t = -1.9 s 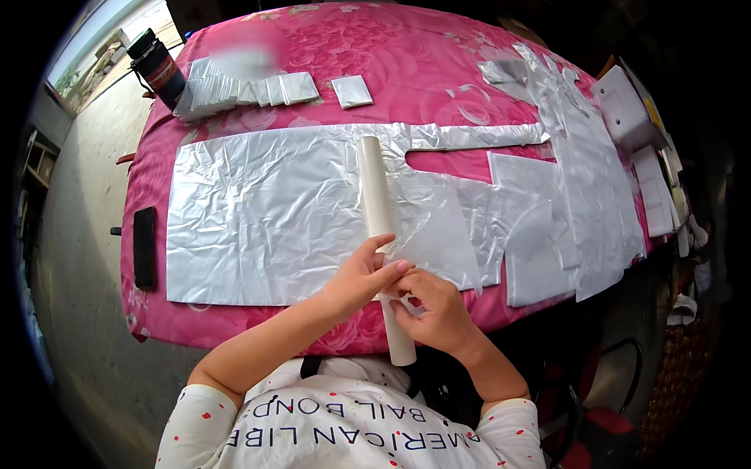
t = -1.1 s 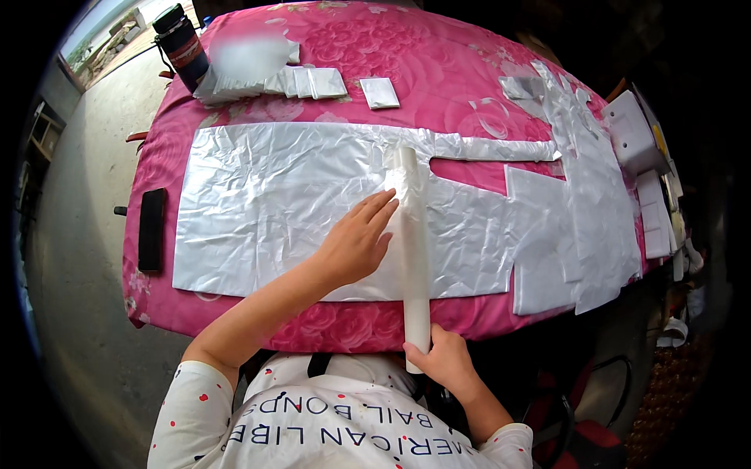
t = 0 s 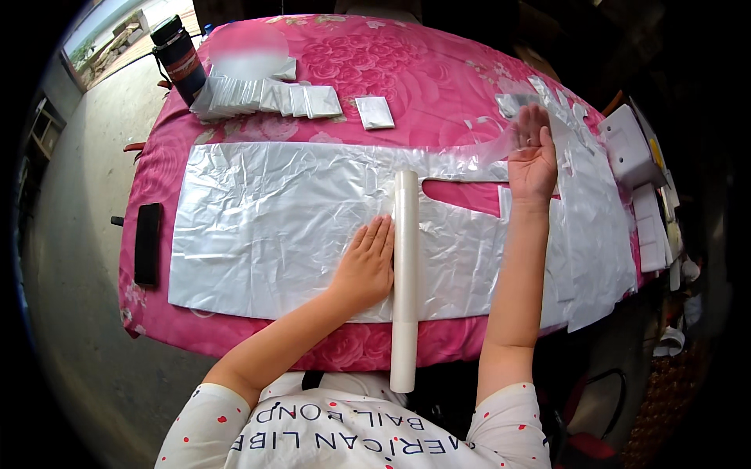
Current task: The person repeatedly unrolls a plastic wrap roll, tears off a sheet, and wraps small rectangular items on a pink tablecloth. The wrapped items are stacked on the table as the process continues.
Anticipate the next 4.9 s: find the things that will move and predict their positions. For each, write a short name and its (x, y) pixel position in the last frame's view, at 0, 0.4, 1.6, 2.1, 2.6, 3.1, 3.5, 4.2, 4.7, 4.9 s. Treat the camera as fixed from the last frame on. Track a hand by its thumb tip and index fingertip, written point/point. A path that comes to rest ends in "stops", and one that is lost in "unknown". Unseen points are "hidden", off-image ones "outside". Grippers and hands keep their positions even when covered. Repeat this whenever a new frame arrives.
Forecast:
white plastic pipe: (406, 279) (406, 279) (267, 270) (213, 248) (226, 266) (278, 266) (271, 335) (264, 359) (303, 297) (325, 273)
translucent plastic bag: (299, 231) (291, 224) (261, 241) (215, 223) (225, 214) (284, 228) (293, 293) (363, 241) (337, 249) (334, 240)
left hand: (391, 260)/(390, 226) (389, 261)/(389, 220) (194, 281)/(200, 267) (231, 346)/(192, 314) (208, 363)/(265, 340) (261, 322)/(273, 314) (247, 376)/(270, 387) (245, 393)/(258, 389) (297, 312)/(293, 280) (322, 349)/(332, 312)
right hand: (537, 133)/(530, 112) (246, 248)/(235, 228) (264, 310)/(249, 281) (182, 257)/(173, 231) (210, 224)/(214, 209) (245, 283)/(258, 258) (361, 195)/(361, 191) (411, 176)/(413, 183) (370, 174)/(371, 178) (362, 172)/(364, 172)

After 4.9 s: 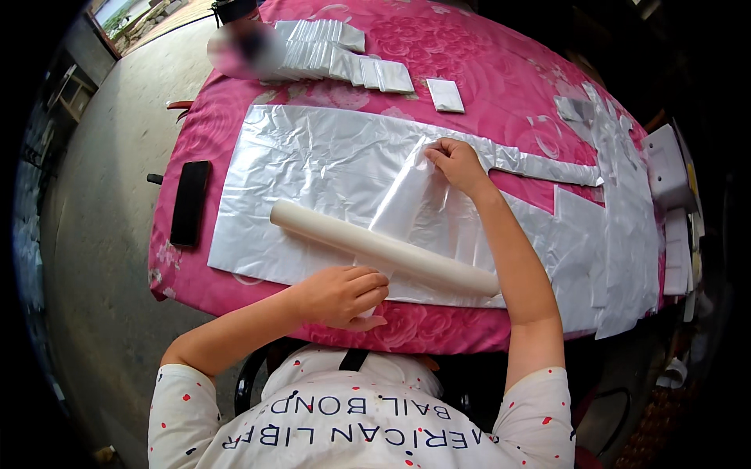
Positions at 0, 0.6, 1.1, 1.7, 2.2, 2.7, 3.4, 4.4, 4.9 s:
white plastic pipe: (385, 250) (425, 229) (401, 260) (410, 167) stops
translucent plastic bag: (397, 217) (387, 244) (388, 228) (385, 245) (384, 264) (394, 225) (395, 236) (388, 223) (393, 231)
left hand: (372, 328)/(388, 291) (379, 348)/(390, 294) (385, 357)/(395, 309) (354, 339)/(366, 327) (368, 296)/(381, 259) (390, 285)/(391, 238) (378, 274)/(399, 250) (378, 239)/(371, 192) (412, 276)/(385, 206)
right hand: (427, 153)/(428, 154) (439, 254)/(446, 219) (426, 272)/(415, 242) (407, 291)/(380, 273) (403, 280)/(393, 265) (399, 249)/(407, 240) (413, 251)/(399, 238) (400, 229)/(410, 245) (412, 249)/(424, 233)

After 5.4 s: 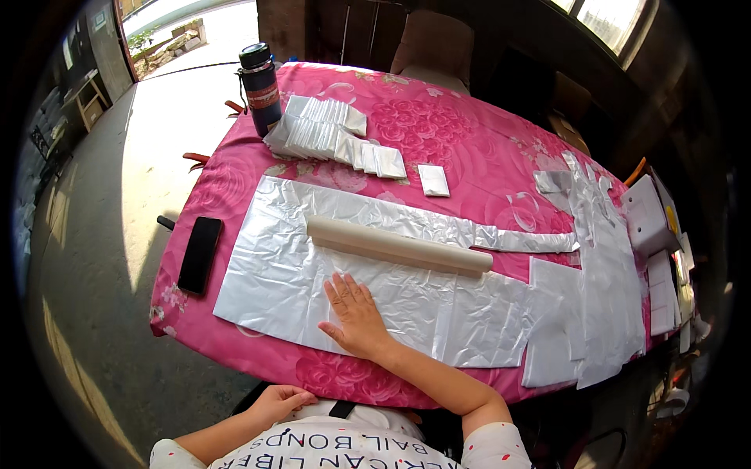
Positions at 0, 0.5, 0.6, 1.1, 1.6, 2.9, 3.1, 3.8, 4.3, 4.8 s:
white plastic pipe: (400, 246) (400, 246) (400, 246) (400, 246) (409, 262) (439, 318) (442, 319) (453, 318) stops
translucent plastic bag: (351, 311) (285, 384) (309, 357) (437, 180) stops
translucent plastic bag: hidden hidden hidden hidden (366, 281) (366, 281) (366, 281) (362, 276) (334, 272) (336, 273)
left hand: (305, 392)/(312, 397) (289, 392)/(286, 387) (296, 379)/(292, 355) (310, 385)/(313, 356) (343, 371)/(350, 340) (438, 362)/(446, 309) (447, 361)/(452, 312) (432, 327)/(431, 324) (271, 278)/(271, 273) (433, 328)/(448, 298)
right hand: (319, 325)/(327, 283) (297, 385)/(292, 374) (322, 351)/(325, 346) (442, 176)/(452, 174) (450, 299)/(462, 273) (506, 327)/(518, 301) (563, 320)/(569, 310) (423, 373)/(432, 350) (424, 393)/(443, 388) (428, 395)/(445, 393)

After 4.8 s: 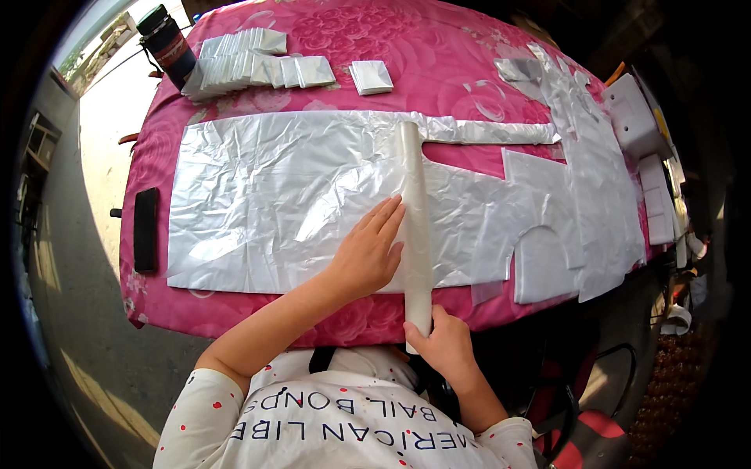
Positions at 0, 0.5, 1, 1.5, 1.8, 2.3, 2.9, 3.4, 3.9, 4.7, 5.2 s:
white plastic pipe: (417, 234) (408, 235) (413, 233) (413, 233) (413, 233) (415, 240) (256, 233) (201, 233) (197, 225) (278, 236) (295, 235)
translucent plastic bag: (293, 205) (294, 204) (301, 205) (305, 195) (307, 194) (298, 198) (290, 193) (237, 193) (252, 170) (318, 189) (324, 191)
left hand: (393, 246)/(404, 206) (392, 251)/(391, 210) (394, 255)/(393, 212) (399, 250)/(397, 209) (402, 247)/(399, 208) (401, 255)/(394, 201) (182, 318)/(190, 282) (225, 319)/(186, 296) (176, 349)/(231, 320) (253, 347)/(299, 330) (282, 307)/(282, 289)
right hand: (405, 325)/(427, 320) (399, 203)/(422, 228) (557, 129)/(551, 114) (219, 179)/(217, 160) (232, 216)/(227, 175) (424, 274)/(418, 228) (283, 271)/(265, 231) (174, 242)/(163, 218) (171, 198)/(178, 184) (263, 211)/(269, 199) (265, 235)/(281, 220)

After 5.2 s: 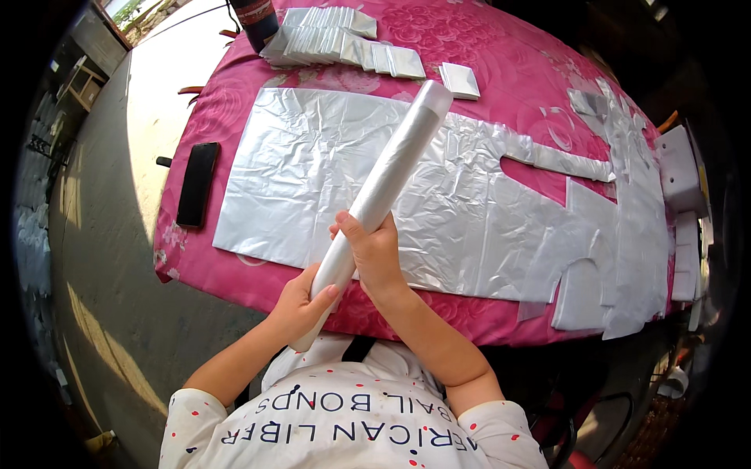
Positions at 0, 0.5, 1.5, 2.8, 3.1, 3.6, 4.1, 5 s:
white plastic pipe: (365, 220) (343, 286) (383, 316) (432, 249) (420, 186) (428, 146) stops
translucent plastic bag: (385, 182) (365, 256) (441, 212) (415, 211) (408, 224) (407, 231) (405, 251) (414, 212)
left hand: (339, 290)/(337, 271) (302, 337)/(321, 345) (296, 340)/(307, 308) (400, 342)/(416, 291) (402, 344)/(415, 294) (383, 333)/(397, 318) (380, 299)/(403, 247) (405, 267)/(406, 220)
right hand: (339, 214)/(354, 203) (442, 170)/(436, 173) (503, 144)/(502, 148) (465, 272)/(461, 238) (449, 203)/(441, 174) (425, 278)/(402, 261) (413, 262)/(406, 246) (425, 234)/(434, 222)

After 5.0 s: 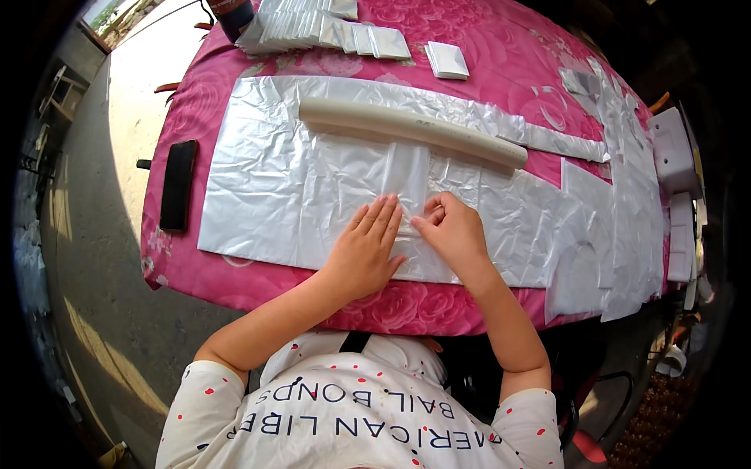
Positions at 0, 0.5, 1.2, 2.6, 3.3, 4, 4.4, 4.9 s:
white plastic pipe: (415, 129) (415, 129) (415, 129) (415, 129) (415, 129) (415, 129) (422, 199) (457, 222)
translucent plastic bag: (405, 199) (407, 201) (401, 208) (360, 231) (329, 228) (456, 63) stops
left hand: (398, 257)/(397, 208) (385, 226)/(399, 196) (380, 227)/(375, 183) (299, 322)/(310, 322) (291, 308)/(285, 287) (315, 293)/(319, 276) (399, 250)/(400, 194) (440, 264)/(449, 199)
right hand: (417, 221)/(427, 209) (433, 213)/(411, 190) (421, 216)/(420, 224) (319, 255)/(328, 202) (349, 229)/(348, 220) (445, 97)/(455, 83) (442, 259)/(458, 226) (595, 250)/(601, 237)

